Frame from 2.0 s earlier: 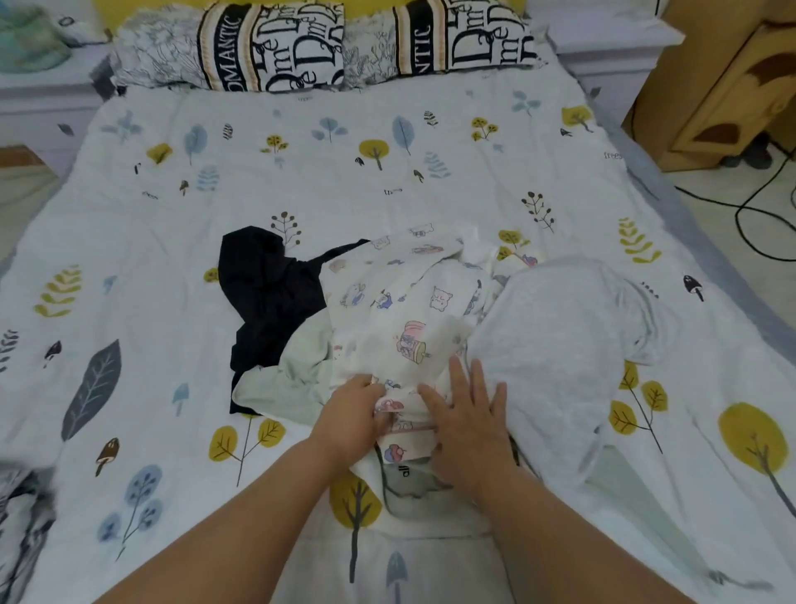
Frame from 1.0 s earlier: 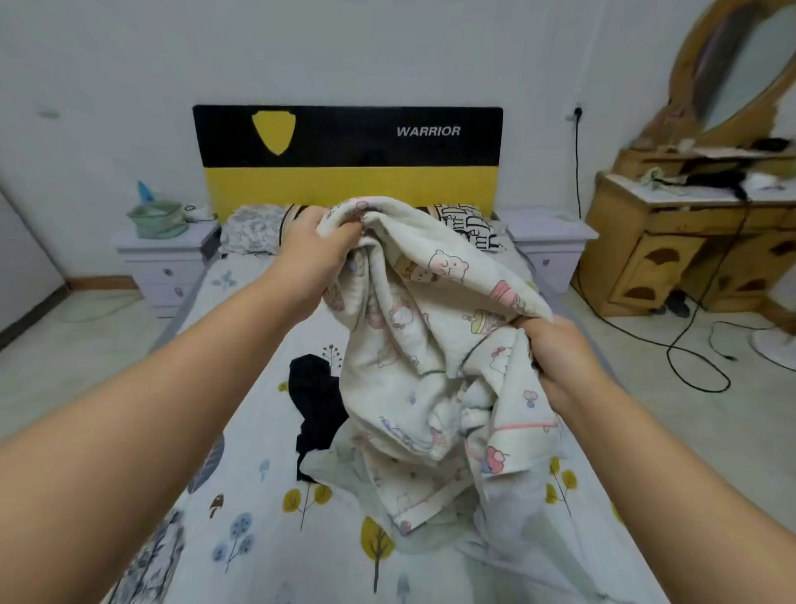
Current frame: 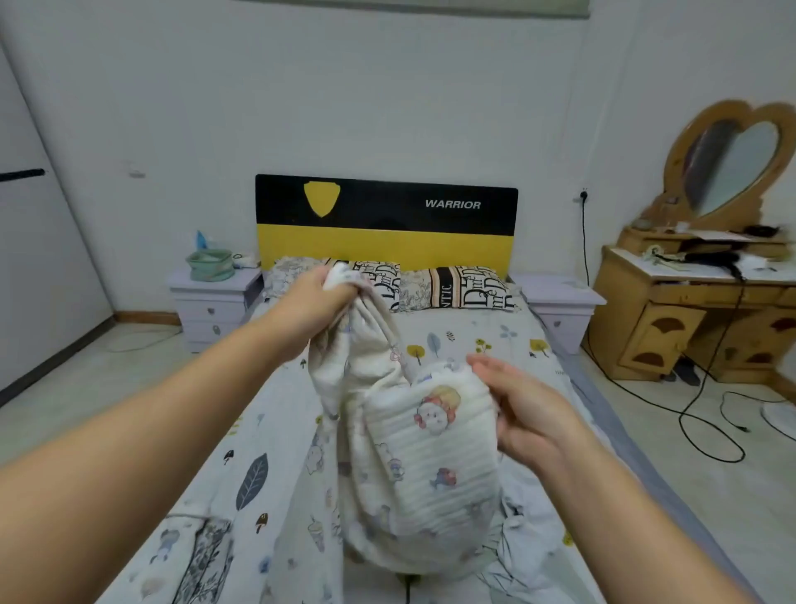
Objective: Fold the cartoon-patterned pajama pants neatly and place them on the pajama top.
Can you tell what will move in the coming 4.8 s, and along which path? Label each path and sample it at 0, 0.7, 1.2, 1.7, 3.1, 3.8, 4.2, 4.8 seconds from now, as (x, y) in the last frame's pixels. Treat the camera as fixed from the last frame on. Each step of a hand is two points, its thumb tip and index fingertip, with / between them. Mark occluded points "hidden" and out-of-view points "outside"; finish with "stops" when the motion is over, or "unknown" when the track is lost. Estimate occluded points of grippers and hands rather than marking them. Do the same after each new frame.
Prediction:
cartoon-patterned pajama pants: (404, 455) (379, 455) (351, 477) (400, 481) (570, 531) outside outside outside
left hand: (358, 287)/(361, 288) (353, 361)/(361, 357) (320, 329)/(338, 335) (319, 368)/(323, 365) (506, 213)/(501, 249) (642, 499)/(624, 498) (674, 529)/(653, 523) outside/(666, 574)
right hand: (465, 371)/(461, 361) (421, 357)/(385, 323) (446, 423)/(449, 424) (491, 360)/(520, 356) (787, 407)/(703, 411) outside outside outside

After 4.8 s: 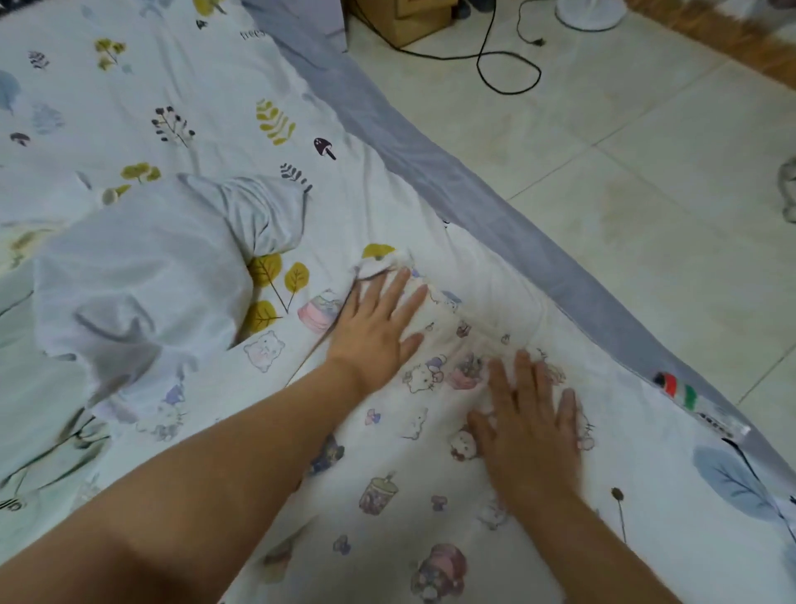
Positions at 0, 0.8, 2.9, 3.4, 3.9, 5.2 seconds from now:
cartoon-patterned pajama pants: (417, 461) (350, 486) outside (203, 580) (220, 520) (220, 520)
pale green garment: (37, 423) (37, 423) (37, 423) (37, 423) (6, 385) outside
light gray garment: (155, 280) (155, 280) (155, 280) (155, 280) (167, 275) (136, 196)
left hand: (418, 333)/(419, 283) (191, 510)/(205, 494) outside outside outside outside
right hand: (471, 401)/(499, 348) (362, 460)/(345, 423) outside/(158, 566) (141, 411)/(192, 411) (139, 407)/(198, 355) (71, 347)/(79, 285)

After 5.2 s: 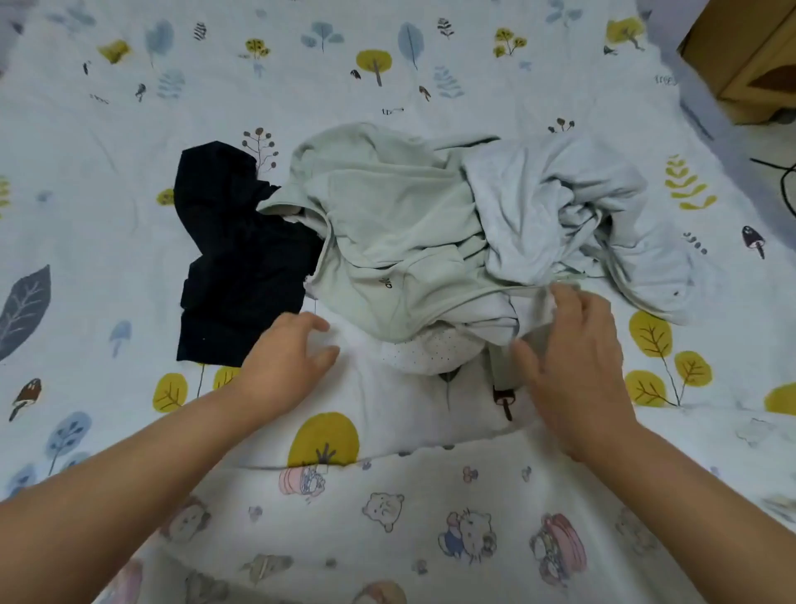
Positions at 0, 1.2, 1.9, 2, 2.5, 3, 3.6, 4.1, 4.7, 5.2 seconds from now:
cartoon-patterned pajama pants: (460, 523) (375, 539) outside outside outside outside outside outside outside outside
left hand: (336, 340)/(326, 318) (34, 482)/outside (19, 592)/outside (117, 589)/(90, 516) outside outside outside outside outside outside
right hand: (516, 340)/(552, 288) (502, 459)/(523, 419) outside/(309, 590) (342, 583)/(369, 500) outside/(438, 579) outside outside outside outside outside

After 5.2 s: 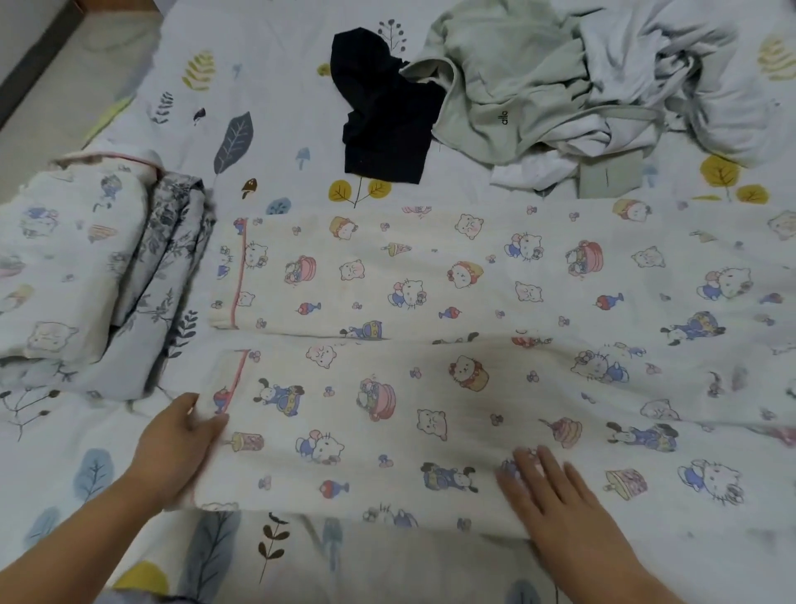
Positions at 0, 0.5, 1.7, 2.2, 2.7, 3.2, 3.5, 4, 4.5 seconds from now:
cartoon-patterned pajama pants: (510, 355) (505, 376) (503, 360) (507, 363) (550, 367) (560, 327) (529, 323) (542, 331) (542, 344)
left hand: (223, 411)/(214, 409) (253, 428)/(217, 381) (653, 573)/(721, 546) (687, 588)/(688, 567) (766, 472)/(760, 494) (585, 225)/(579, 237) (553, 214)/(537, 219) (588, 214)/(575, 215) (633, 288)/(649, 244)
right hand: (536, 526)/(512, 475) (441, 579)/(452, 498) outside outside outside outside outside outside outside

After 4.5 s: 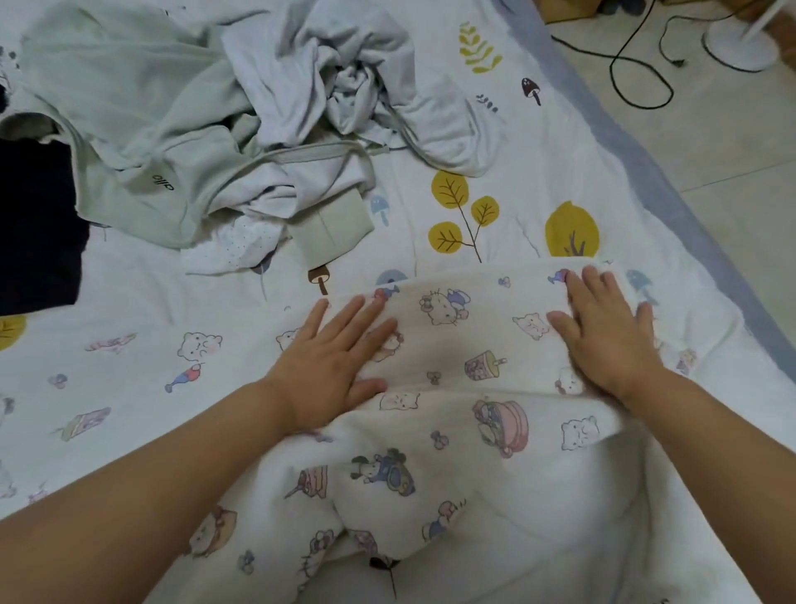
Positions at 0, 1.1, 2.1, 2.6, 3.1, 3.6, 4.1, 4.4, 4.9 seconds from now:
cartoon-patterned pajama pants: (361, 417) (361, 417) (361, 417) (320, 442) (289, 439) (304, 428) (298, 416) (259, 445) (281, 441)
left hand: (387, 376)/(389, 312) (443, 528)/(444, 459) outside (8, 541)/outside outside outside outside outside (28, 540)/(35, 471)
right hand: (554, 308)/(570, 269) (562, 419)/(581, 358) (538, 573)/(518, 515) (352, 367)/(341, 335) (337, 315)/(348, 320) (344, 283)/(356, 293) (322, 314)/(351, 294) (308, 319)/(339, 296) (292, 497)/(349, 448)

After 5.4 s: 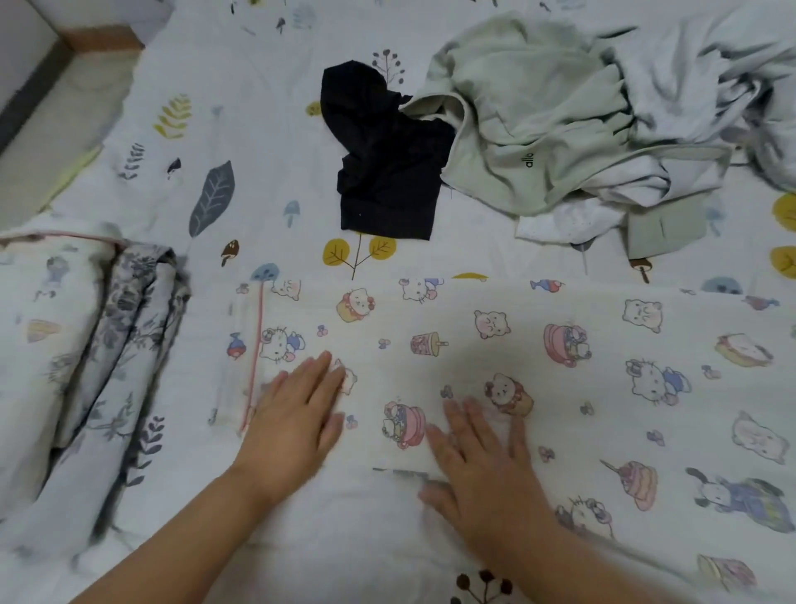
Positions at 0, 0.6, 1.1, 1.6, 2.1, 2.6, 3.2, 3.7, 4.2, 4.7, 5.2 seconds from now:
cartoon-patterned pajama pants: (547, 405) (522, 406) (574, 412) (662, 409) (692, 425) (725, 436) (725, 436) (725, 436) (725, 436) (697, 424) outside
left hand: (348, 406)/(337, 370) (271, 376)/(266, 352) (438, 467)/(433, 392) (698, 501)/(695, 425) (583, 437)/(552, 365) (604, 373)/(583, 312) (573, 341)/(546, 290) (605, 383)/(590, 323) (753, 372)/(738, 327) outside (761, 380)/(751, 344)
right hand: (419, 463)/(438, 436) (453, 337)/(459, 322) (399, 329)/(419, 300) (670, 313)/(678, 298) (695, 432)/(724, 393) (685, 369)/(745, 311) (695, 389)/(732, 343) outside outside outside outside

